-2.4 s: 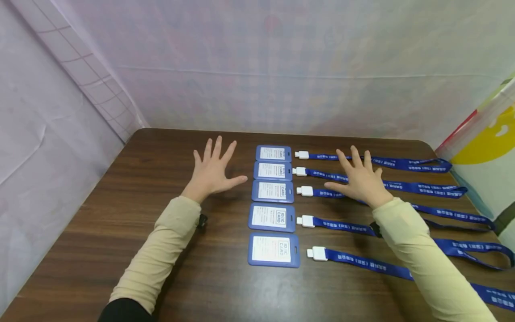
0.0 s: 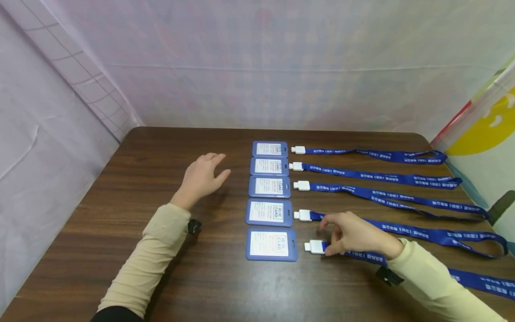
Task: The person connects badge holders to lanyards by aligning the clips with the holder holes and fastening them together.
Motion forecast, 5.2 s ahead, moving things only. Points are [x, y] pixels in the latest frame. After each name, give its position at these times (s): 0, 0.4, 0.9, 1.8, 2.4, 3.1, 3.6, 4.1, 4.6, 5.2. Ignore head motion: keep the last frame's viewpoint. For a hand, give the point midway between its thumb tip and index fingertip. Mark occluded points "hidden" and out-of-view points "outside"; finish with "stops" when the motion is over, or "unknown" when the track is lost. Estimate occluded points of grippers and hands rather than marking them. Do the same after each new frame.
blue lanyard with white clip: [375, 259] [371, 258] [368, 258] [444, 270] [445, 274] [446, 277] [443, 273] [436, 267] [436, 265] [432, 263]
left hand: [225, 163] [226, 161] [227, 161] [245, 191] [257, 231] [252, 247] stops
right hand: [320, 242] [316, 248] [316, 248] [318, 249] [318, 250] [317, 251] [315, 250] [312, 248] stops

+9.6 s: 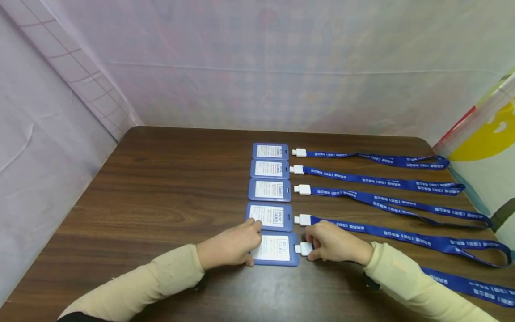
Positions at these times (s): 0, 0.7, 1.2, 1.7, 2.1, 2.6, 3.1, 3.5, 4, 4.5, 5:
blue lanyard with white clip: [435, 275] [432, 272] [430, 272] [434, 277] [438, 283] [445, 290] [363, 263] stops
left hand: [251, 255] [251, 256] [249, 255] [249, 255] [257, 250] [256, 241] [254, 238] stops
right hand: [305, 252] [303, 252] [302, 251] [302, 252] [304, 247] [308, 246] [310, 238] [308, 232] [306, 223] stops

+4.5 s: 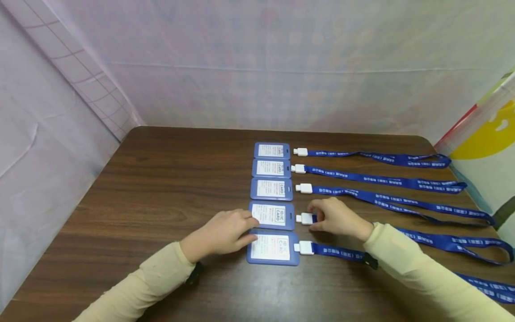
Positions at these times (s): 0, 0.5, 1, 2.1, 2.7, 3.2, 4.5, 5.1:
left hand: [255, 233] [255, 233] [254, 232] [251, 207] [253, 213] [252, 218] stops

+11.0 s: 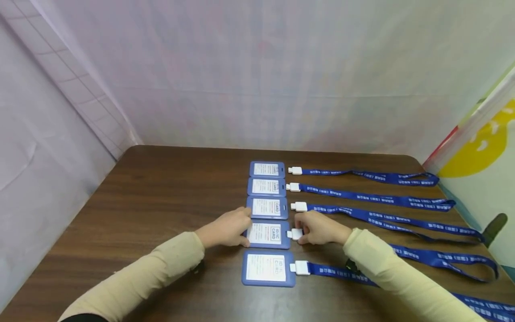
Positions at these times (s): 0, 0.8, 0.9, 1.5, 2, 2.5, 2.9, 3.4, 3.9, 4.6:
blue lanyard with white clip: [403, 252] [402, 253] [402, 254] [402, 253] [403, 252] [416, 253] stops
left hand: [246, 239] [246, 239] [246, 239] [246, 238] [250, 231] [251, 224] stops
right hand: [296, 237] [294, 237] [294, 237] [295, 236] [294, 234] [296, 225] [296, 218] [297, 211] [298, 206] [299, 206]

